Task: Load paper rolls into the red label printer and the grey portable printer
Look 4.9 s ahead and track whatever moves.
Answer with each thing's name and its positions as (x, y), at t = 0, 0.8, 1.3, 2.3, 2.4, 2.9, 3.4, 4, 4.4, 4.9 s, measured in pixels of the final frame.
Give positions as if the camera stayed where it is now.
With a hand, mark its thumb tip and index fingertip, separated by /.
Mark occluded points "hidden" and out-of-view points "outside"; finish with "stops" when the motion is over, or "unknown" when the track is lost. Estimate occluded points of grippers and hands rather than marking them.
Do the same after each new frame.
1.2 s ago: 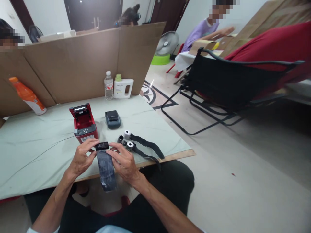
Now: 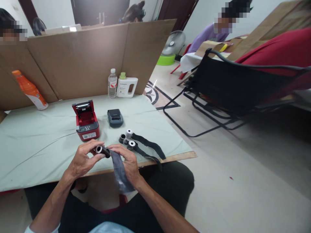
black paper roll with short tail: (103, 151) (84, 123) (85, 122) (86, 122) (86, 123) (85, 124) (84, 127) hidden hidden hidden
left hand: (103, 153)/(105, 145) (80, 123)/(83, 120) (82, 123)/(85, 120) (81, 123)/(85, 123) (81, 123)/(85, 123) (81, 124)/(85, 123) (72, 112)/(72, 102) (79, 129)/(80, 121) (80, 135)/(81, 123) (83, 136)/(79, 123)
right hand: (110, 155)/(107, 153) (90, 127)/(86, 126) (89, 123)/(86, 124) (89, 122)/(85, 123) (89, 122)/(85, 123) (88, 124)/(85, 125) (90, 136)/(87, 135) (91, 137)/(87, 136) (91, 136)/(87, 136) (92, 133)/(90, 121)

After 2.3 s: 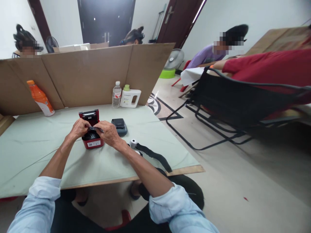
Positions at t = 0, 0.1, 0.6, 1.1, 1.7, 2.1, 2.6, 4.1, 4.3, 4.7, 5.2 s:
left hand: (87, 130)/(91, 130) (87, 130)/(91, 130) (87, 131)/(91, 131) (79, 119)/(80, 110) (86, 135)/(87, 128) (86, 142)/(87, 130) (89, 143)/(85, 130) (87, 142)/(90, 136) (85, 142)/(90, 136) (85, 141)/(90, 135) (88, 140)/(89, 132)
right hand: (96, 129)/(92, 130) (95, 129)/(92, 130) (94, 131)/(91, 132) (96, 143)/(92, 142) (96, 144)/(93, 143) (97, 143)/(93, 143) (97, 141)/(96, 129) (96, 140)/(90, 133) (95, 144)/(91, 142) (96, 147)/(94, 144) (100, 145)/(100, 133)

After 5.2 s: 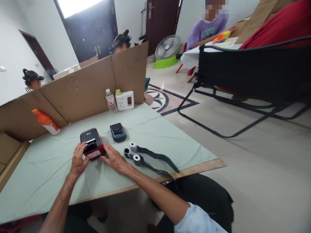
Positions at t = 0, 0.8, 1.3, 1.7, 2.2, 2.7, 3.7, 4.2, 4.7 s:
red label printer: (92, 143) (81, 146) (66, 152) stops
grey portable printer: (118, 132) (118, 132) (118, 132) (118, 132) (118, 132) (117, 132) (100, 143) stops
black paper roll with white end and long tail: (137, 159) (137, 159) (137, 159) (137, 159) (137, 159) (137, 159) (137, 159) (141, 154) (143, 153)
left hand: (89, 153)/(88, 146) (81, 157)/(74, 145) (65, 162)/(58, 151) (72, 161)/(67, 151) (120, 143)/(111, 127) (117, 141)/(113, 129) (99, 153)/(93, 141) stops
right hand: (101, 156)/(100, 143) (88, 164)/(89, 148) (72, 171)/(73, 154) (111, 135)/(108, 127) (124, 136)/(123, 134) (123, 138)/(120, 135) (108, 171)/(105, 157) (128, 167)/(124, 162) (150, 162)/(150, 153)

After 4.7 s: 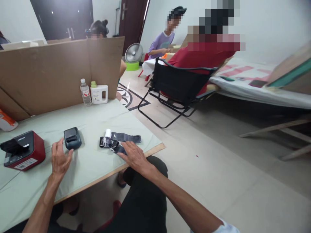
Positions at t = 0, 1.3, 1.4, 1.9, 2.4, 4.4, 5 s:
black paper roll with white end and long tail: (114, 146) (111, 147) (111, 147) (109, 147) (107, 149) (110, 151) (110, 151)
left hand: (71, 148)/(64, 138) (101, 149)/(101, 143) (101, 150)/(101, 144) (100, 148)/(99, 143) (100, 146)/(99, 141) (72, 150)/(68, 141) (74, 151)/(69, 143)
right hand: (120, 153)/(120, 144) (114, 150)/(117, 146) (114, 151)/(116, 147) (110, 154)/(111, 146) (113, 151)/(109, 144) unknown

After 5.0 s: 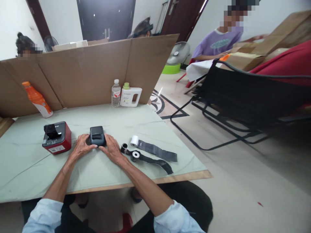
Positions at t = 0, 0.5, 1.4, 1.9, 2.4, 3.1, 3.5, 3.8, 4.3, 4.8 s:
left hand: (96, 146)/(92, 137) (96, 146)/(92, 136) (97, 146)/(93, 134) (97, 146)/(93, 135) (92, 141)/(92, 136) (90, 135)/(91, 131) (90, 136)/(91, 128) (89, 136)/(92, 128) (91, 134)/(93, 126) (92, 123)/(92, 125)

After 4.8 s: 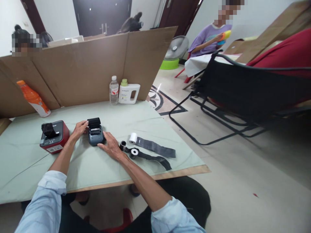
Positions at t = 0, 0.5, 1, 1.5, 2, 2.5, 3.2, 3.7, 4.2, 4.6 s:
grey portable printer: (96, 135) (97, 134) (97, 135) (98, 135) (108, 127) stops
white paper roll with long black tail: (133, 138) (133, 138) (133, 138) (133, 138) (133, 138) (134, 136) (134, 133) (135, 133) (139, 133) (139, 135)
thin black roll with hollow core: (123, 146) (123, 146) (123, 146) (123, 146) (123, 146) (123, 146) (123, 146) (124, 140) (114, 138) (114, 141)
small paper roll with grey tail: (95, 131) (95, 131) (94, 128) (92, 122) (100, 136) (122, 130) (122, 126) (122, 130) stops
left hand: (90, 122)/(90, 123) (94, 135)/(94, 130) (91, 127)/(93, 128) (90, 122)/(90, 125) (100, 134)/(98, 136) (120, 132)/(117, 131) (125, 130)/(126, 125) (123, 137)/(124, 132) (117, 142)/(118, 140) (115, 144)/(117, 142)
right hand: (99, 144)/(99, 132) (98, 144)/(100, 131) (98, 143)/(100, 130) (98, 141)/(100, 129) (97, 139)/(99, 143) (124, 129)/(121, 130) (143, 141)/(143, 135) (144, 140)/(145, 135) (152, 135)/(148, 132) (152, 136)/(149, 135)

